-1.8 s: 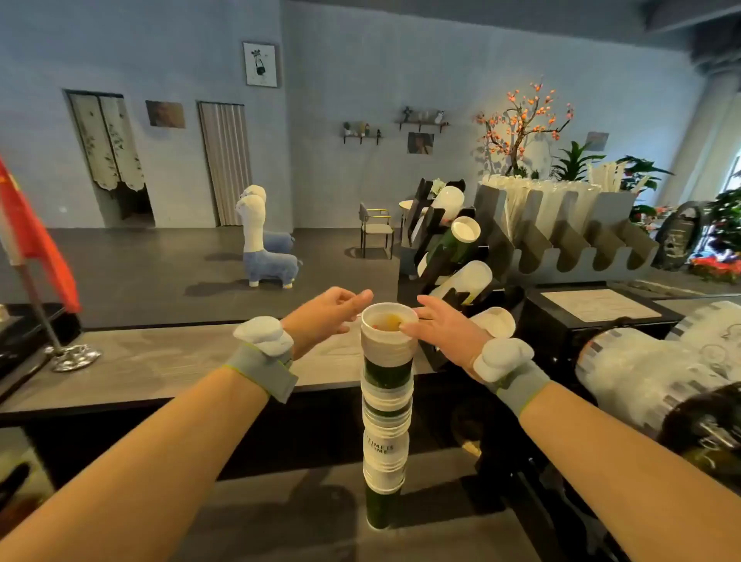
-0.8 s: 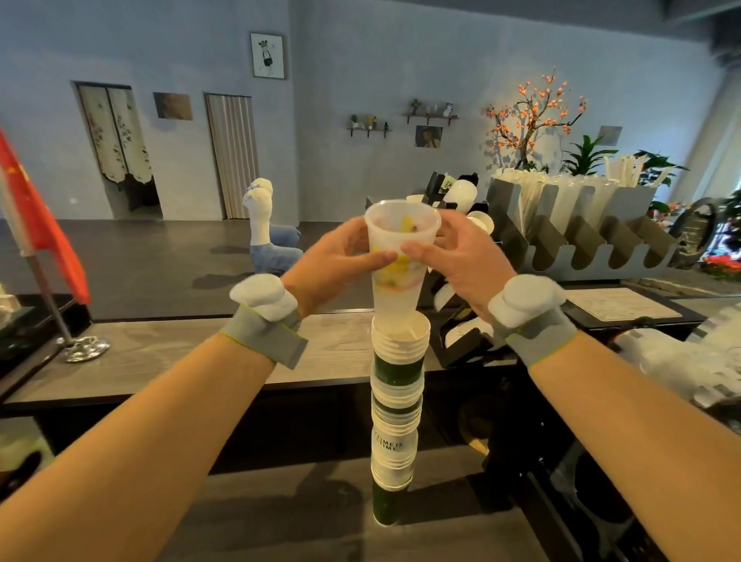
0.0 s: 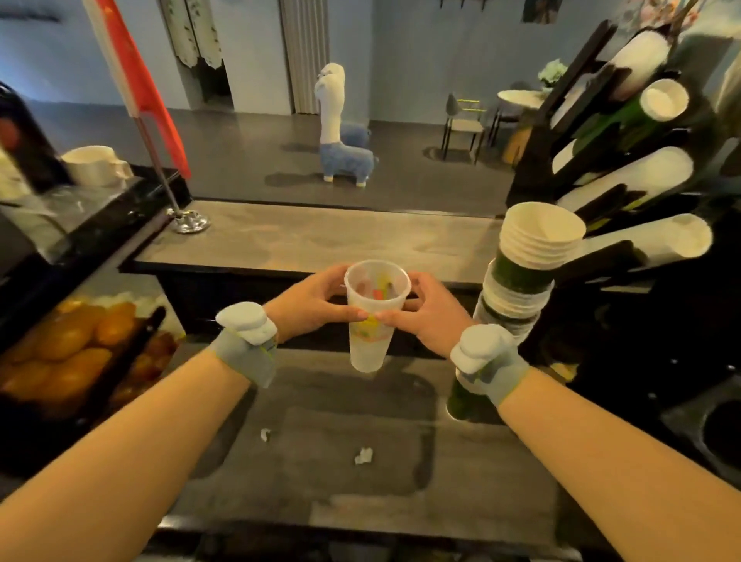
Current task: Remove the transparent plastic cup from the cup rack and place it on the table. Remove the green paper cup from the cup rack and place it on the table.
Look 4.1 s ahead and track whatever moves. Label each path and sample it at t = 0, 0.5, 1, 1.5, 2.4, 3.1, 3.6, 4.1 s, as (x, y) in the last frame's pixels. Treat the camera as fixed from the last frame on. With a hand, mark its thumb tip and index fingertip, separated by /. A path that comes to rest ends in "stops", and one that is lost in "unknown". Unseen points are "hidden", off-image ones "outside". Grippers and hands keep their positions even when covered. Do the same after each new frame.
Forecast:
clear plastic cup with yellow label: (374, 315) (373, 371) (380, 383) stops
thick stack of green paper cups: (533, 249) (533, 249) (533, 249) (533, 249) (533, 246) (551, 124) (356, 260) (293, 363)
left hand: (374, 316)/(370, 274) (373, 390)/(365, 360) (370, 406)/(362, 366) (384, 345)/(380, 327) (526, 277)/(523, 235) (527, 147)/(517, 100) (348, 271)/(348, 223) (288, 386)/(284, 342)
right hand: (372, 314)/(391, 276) (368, 387)/(384, 356) (394, 405)/(399, 372) (482, 405)/(487, 405) (524, 268)/(552, 228) (554, 136)/(589, 81) (356, 268)/(377, 226) (292, 383)/(310, 343)

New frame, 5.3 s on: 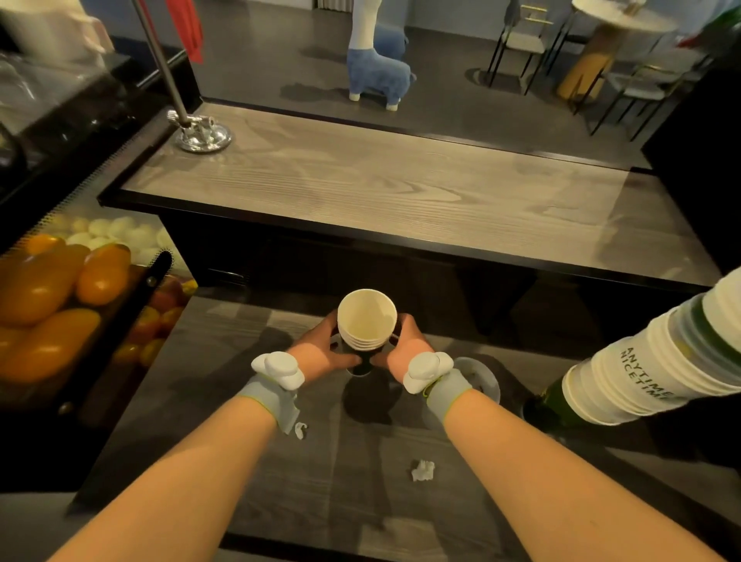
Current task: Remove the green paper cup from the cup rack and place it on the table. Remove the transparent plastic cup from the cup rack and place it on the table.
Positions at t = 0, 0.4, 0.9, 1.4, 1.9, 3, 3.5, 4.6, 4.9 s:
clear printed plastic cup: (727, 304) (727, 304) (727, 304) outside outside outside (657, 290) (369, 409) (362, 408)
left hand: (361, 361)/(345, 306) (384, 313)/(368, 268) outside/(717, 239) outside outside outside outside/(675, 228) (369, 453)/(357, 388) (364, 452)/(354, 381)
right hand: (372, 359)/(395, 318) (406, 333)/(431, 279) outside outside outside outside (726, 351)/(724, 247) (367, 447)/(385, 401) (367, 444)/(381, 399)

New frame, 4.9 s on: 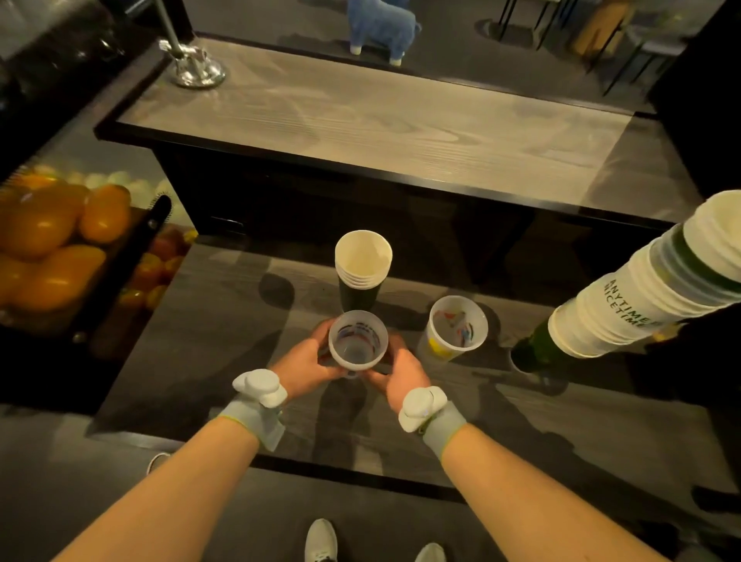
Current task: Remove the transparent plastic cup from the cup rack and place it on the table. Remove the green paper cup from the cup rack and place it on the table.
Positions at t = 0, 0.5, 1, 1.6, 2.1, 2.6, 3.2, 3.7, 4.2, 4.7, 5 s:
thin stack of green paper cups: (712, 241) (712, 241) (712, 241) (727, 244) outside outside (682, 172) (420, 194) (376, 214) (370, 260) (368, 248)
left hand: (358, 378)/(350, 317) (329, 354)/(331, 302) (601, 317)/(594, 271) (721, 278)/(702, 210) outside outside (672, 164)/(677, 78) (404, 209)/(404, 141) (363, 239)/(355, 185) (354, 279)/(342, 236) (372, 233)/(364, 198)
right hand: (362, 373)/(376, 334) (409, 399)/(422, 366) (652, 375)/(660, 365) (740, 278)/outside outside outside outside (430, 202)/(454, 154) (376, 236)/(398, 194) (375, 289)/(393, 249) (419, 262)/(441, 215)

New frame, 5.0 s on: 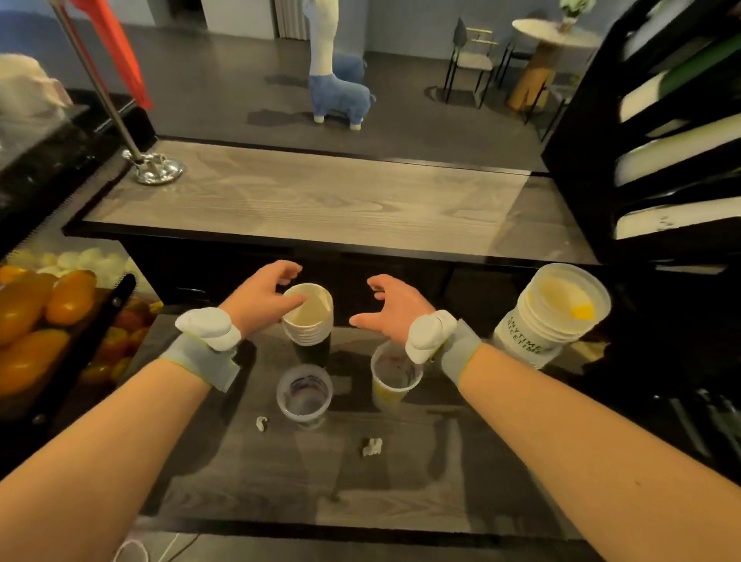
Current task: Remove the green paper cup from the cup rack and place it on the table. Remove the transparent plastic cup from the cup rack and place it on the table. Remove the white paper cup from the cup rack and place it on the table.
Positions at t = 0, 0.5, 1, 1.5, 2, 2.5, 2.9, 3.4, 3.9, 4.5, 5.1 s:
clear plastic cups with yellow stripe: (567, 300) (567, 300) (577, 307) (616, 266) (593, 224) (448, 310) (409, 344) (404, 359) stops
white lettered paper cups: (530, 335) (530, 335) (530, 335) (530, 335) (530, 335) (530, 335) (530, 335) (530, 335) (530, 335) (551, 319) (560, 312)
left hand: (309, 296)/(303, 265) (504, 283)/(499, 257) (574, 326)/(555, 262) (644, 283)/(605, 205) (613, 224)/(560, 160) (447, 319)/(432, 266) (404, 364)/(394, 317) (404, 388)/(398, 340) (465, 303)/(446, 266) (561, 354)/(540, 291) (572, 334)/(549, 273)
right hand: (349, 317)/(369, 274) (559, 245)/(583, 205) (570, 336)/(589, 288) (613, 273)/(637, 219) (609, 223)/(637, 159) (450, 322)/(468, 273) (409, 366)/(422, 327) (408, 389)/(415, 354) (515, 313)/(527, 271) (558, 346)/(573, 297) (565, 333)/(586, 285)

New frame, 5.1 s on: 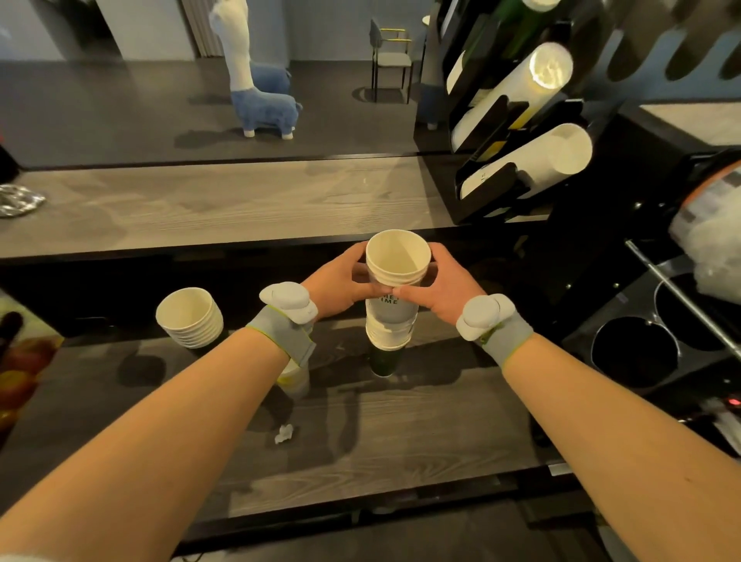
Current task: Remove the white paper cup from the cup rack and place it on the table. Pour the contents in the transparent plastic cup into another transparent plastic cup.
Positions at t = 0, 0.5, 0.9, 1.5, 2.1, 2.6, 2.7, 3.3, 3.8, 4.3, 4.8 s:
clear plastic cups with yellow stripe: (276, 341) (276, 341) (276, 341) (276, 341) (276, 341) (276, 341) (272, 340) (268, 301) (286, 296) (289, 292) (297, 282)
white lettered paper cups: (396, 272) (385, 202) (264, 278) (211, 439) (243, 444) stops
clear plastic cup with colorful print: hidden hidden hidden hidden hidden hidden hidden (268, 359) (272, 349) (271, 348) (267, 338)
left hand: (397, 288)/(382, 240) (382, 210)/(358, 153) (259, 296)/(250, 230) (213, 474)/(201, 412) (236, 480)/(227, 423) (207, 419)/(221, 382) (211, 396)/(224, 368) (259, 366)/(250, 327) (286, 375)/(276, 325) (284, 371)/(272, 323) (280, 356)/(269, 311)
right hand: (392, 288)/(413, 244) (382, 205)/(412, 153) (253, 287)/(289, 219) (203, 478)/(219, 408) (261, 470)/(259, 413) (257, 376)/(304, 308) (252, 370)/(298, 304) (257, 314)/(286, 260) (276, 299)/(310, 252) (282, 291)/(315, 250) (293, 280)/(326, 239)

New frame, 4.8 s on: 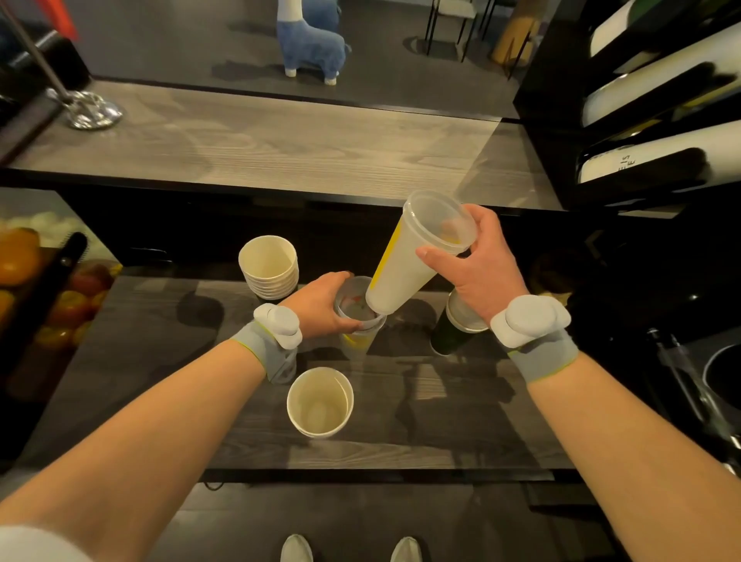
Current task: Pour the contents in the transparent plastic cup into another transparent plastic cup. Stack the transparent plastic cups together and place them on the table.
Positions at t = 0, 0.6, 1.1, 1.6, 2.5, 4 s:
clear plastic cups with yellow stripe: (418, 250) (456, 205) (388, 267) (361, 317) (367, 328) (367, 328)
clear plastic cup with colorful print: (357, 302) (345, 276) (303, 251) (246, 319) (262, 343) (262, 343)
clear plastic cup with red-blue print: (492, 286) (492, 286) (492, 286) (492, 286) (492, 286) (512, 260)
left hand: (370, 323)/(356, 274) (347, 272)/(327, 226) (303, 247)/(275, 204) (249, 331)/(232, 273) (275, 349)/(262, 298) (508, 268)/(497, 217)
right hand: (419, 248)/(456, 206) (467, 201)/(507, 166) (389, 262)/(425, 225) (354, 338)/(375, 297) (355, 344)/(394, 286) (516, 261)/(538, 226)

